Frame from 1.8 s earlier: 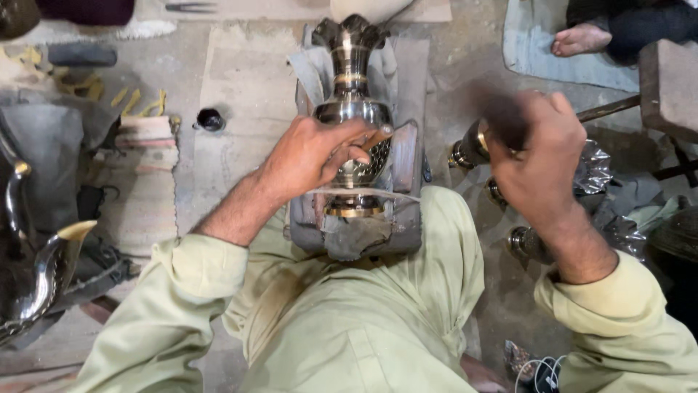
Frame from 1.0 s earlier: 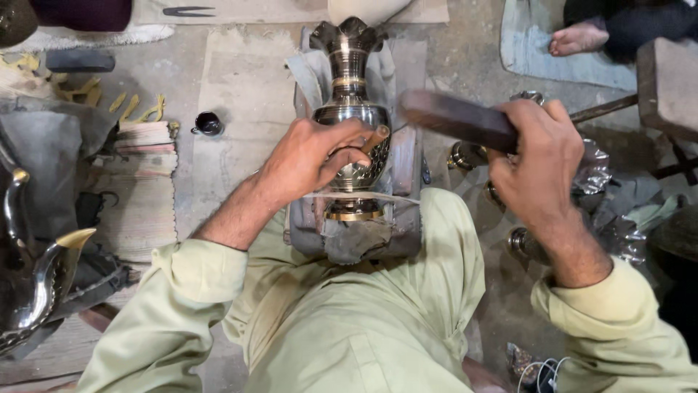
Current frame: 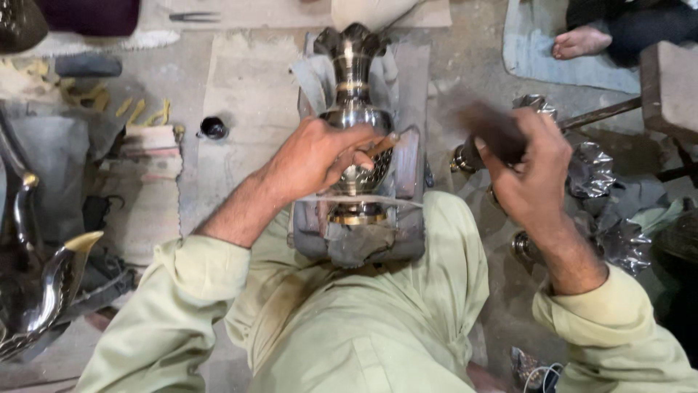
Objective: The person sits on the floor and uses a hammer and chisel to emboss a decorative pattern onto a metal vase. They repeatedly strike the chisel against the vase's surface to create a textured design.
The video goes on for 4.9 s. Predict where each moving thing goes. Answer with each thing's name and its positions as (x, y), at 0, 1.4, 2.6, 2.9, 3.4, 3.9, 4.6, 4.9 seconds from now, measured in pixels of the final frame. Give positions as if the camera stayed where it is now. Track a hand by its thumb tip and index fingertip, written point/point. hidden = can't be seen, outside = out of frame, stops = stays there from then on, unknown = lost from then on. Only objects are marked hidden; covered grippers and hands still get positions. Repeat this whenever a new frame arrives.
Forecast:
dark wooden mallet bar: (499, 131) (473, 148) (479, 142) (475, 145) (518, 148) (538, 144) (474, 161) (468, 157)
left hand: (349, 149)/(377, 134) (354, 150)/(380, 129) (350, 149)/(375, 131) (350, 150)/(380, 132) (358, 151)/(382, 133) (356, 156)/(382, 137) (370, 164)/(382, 144) (365, 152)/(384, 135)
right hand: (484, 145)/(502, 123) (488, 169)/(488, 137) (494, 160)/(497, 131) (490, 159)/(493, 130) (494, 156)/(511, 141) (500, 159)/(518, 149) (498, 179)/(495, 150) (493, 182)/(495, 152)

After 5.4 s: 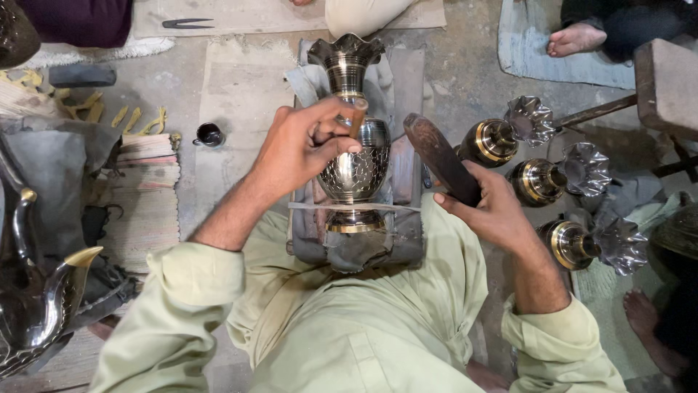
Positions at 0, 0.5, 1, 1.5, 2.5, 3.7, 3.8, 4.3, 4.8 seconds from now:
dark wooden mallet bar: (447, 166) (482, 119) (454, 121) (460, 124) (458, 68) (465, 77) (470, 70) (433, 94) (454, 56)
small brown chisel: (357, 118) (366, 134) (362, 132) (324, 103) (359, 103) (362, 106) (365, 105) (338, 119) (340, 116)
left hand: (354, 144)/(362, 110) (355, 151)/(364, 121) (339, 146)/(360, 117) (336, 128)/(322, 102) (365, 127)/(355, 93) (364, 128)/(357, 93) (366, 125)/(359, 90) (349, 134)/(334, 108) (350, 133)/(334, 107)
right hand: (438, 202)/(442, 185) (457, 135)/(470, 126) (485, 130)/(482, 105) (449, 171)/(445, 143) (472, 82)/(480, 73) (476, 88)/(482, 77) (471, 88)/(486, 69) (432, 119)/(446, 93) (469, 72)/(464, 51)

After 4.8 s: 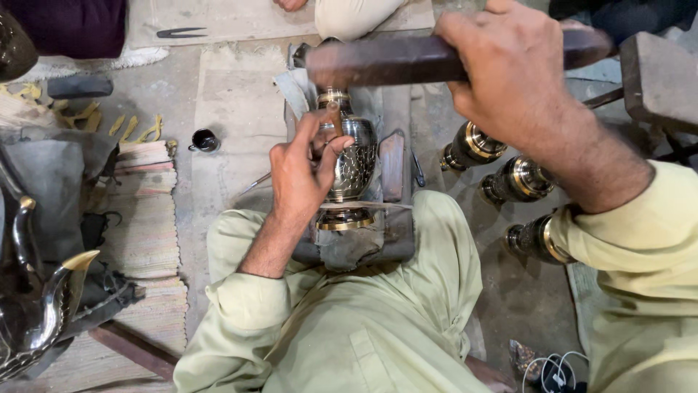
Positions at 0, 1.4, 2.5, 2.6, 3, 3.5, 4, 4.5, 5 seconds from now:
dark wooden mallet bar: (445, 59) (441, 64) (435, 46) (437, 49) (437, 57) (449, 64) (448, 62) (420, 48) (430, 64)
right hand: (461, 75)/(454, 54) (456, 76)/(439, 53) (459, 68)/(441, 38) (447, 47)/(435, 33) (457, 70)/(441, 50) (453, 79)/(436, 52) (459, 70)/(441, 54) (424, 65)/(420, 33) (438, 74)/(422, 54)

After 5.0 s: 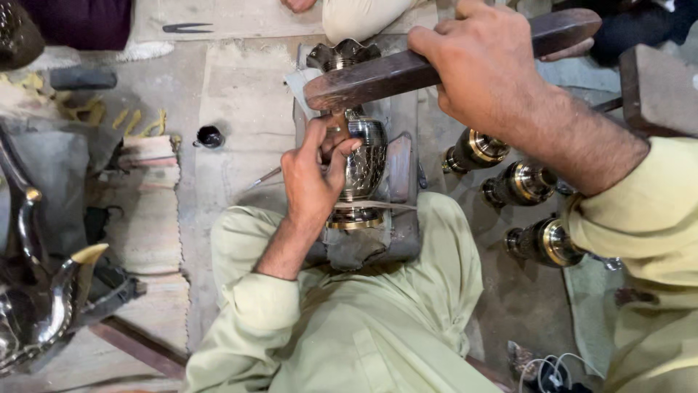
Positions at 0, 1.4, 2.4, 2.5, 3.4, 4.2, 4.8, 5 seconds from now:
dark wooden mallet bar: (436, 66) (433, 38) (449, 59) (441, 47) (445, 38) (438, 99) (466, 88) (468, 82)
small brown chisel: (340, 124) (339, 130) (344, 121) (342, 130) (348, 126) (358, 117) (363, 120) (363, 123)
left hand: (349, 144)/(333, 122) (352, 136)/(333, 114) (351, 141)/(334, 115) (352, 140)/(337, 112) (352, 141)/(341, 107) (356, 140)/(356, 106) (359, 141)/(364, 105) (361, 141)/(364, 105)
right hand: (444, 76)/(429, 56) (446, 51)/(433, 33) (457, 70)/(444, 50) (447, 61)/(452, 42) (445, 68)/(458, 38) (443, 127)/(453, 106) (475, 103)/(477, 77) (470, 101)/(477, 77)

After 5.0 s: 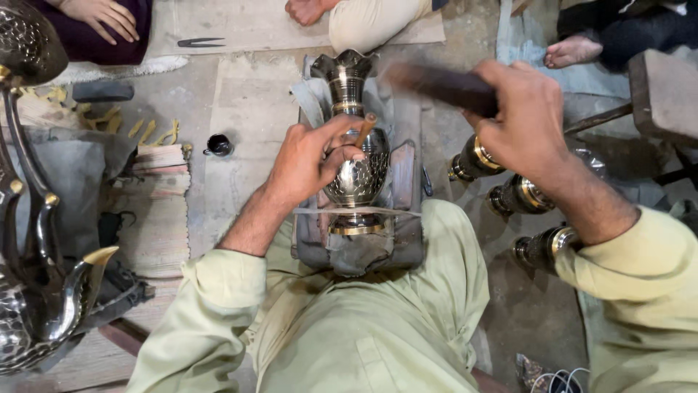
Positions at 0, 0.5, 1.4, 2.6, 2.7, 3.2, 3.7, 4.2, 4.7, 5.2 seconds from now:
dark wooden mallet bar: (467, 92) (485, 71) (494, 95) (470, 99) (463, 117) (473, 115) (494, 97) (469, 137) (432, 218) (407, 197)
small brown chisel: (364, 131) (365, 136) (367, 141) (364, 137) (363, 135) (367, 141) (367, 145) (365, 143) (311, 176) (372, 208)
left hand: (362, 148)/(365, 114) (352, 150)/(367, 117) (346, 148)/(371, 119) (344, 148)/(362, 119) (346, 151)/(362, 122) (340, 149)/(368, 119) (345, 154)/(368, 126) (341, 151)/(364, 128) (327, 186)/(319, 172) (381, 222)/(376, 200)
right hand: (469, 110)/(476, 86) (466, 107)/(484, 89) (476, 119)/(498, 110) (474, 121)/(481, 100) (480, 134)/(474, 108) (475, 130)/(481, 108) (472, 123)/(500, 109) (485, 159)/(486, 126) (397, 237)/(414, 213) (385, 229)/(399, 215)

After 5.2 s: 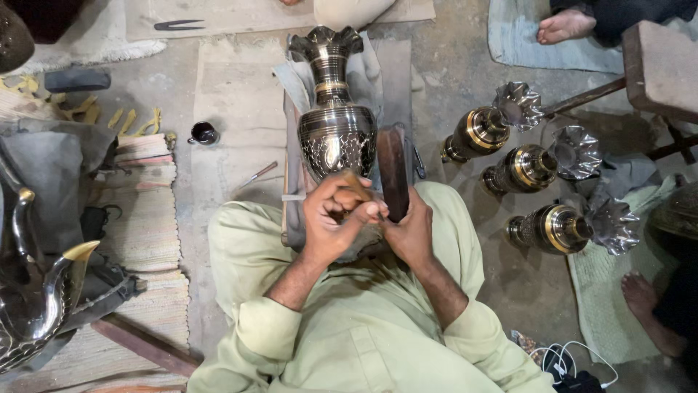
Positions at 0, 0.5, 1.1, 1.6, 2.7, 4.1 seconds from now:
dark wooden mallet bar: (395, 180) (435, 191) (423, 157) (425, 115) (446, 86) (445, 124)
small brown chisel: (358, 190) (297, 153) (339, 146) (331, 147) (344, 152) (333, 146)
left hand: (368, 204)/(362, 183) (314, 170)/(300, 143) (343, 158)/(336, 133) (338, 158)/(326, 141) (345, 162)/(337, 138) (339, 161)/(332, 135)
right hand: (374, 213)/(387, 199) (423, 194)/(410, 184) (417, 193)/(421, 172) (443, 122)/(441, 103) (454, 109)/(456, 85) (457, 143)/(462, 121)

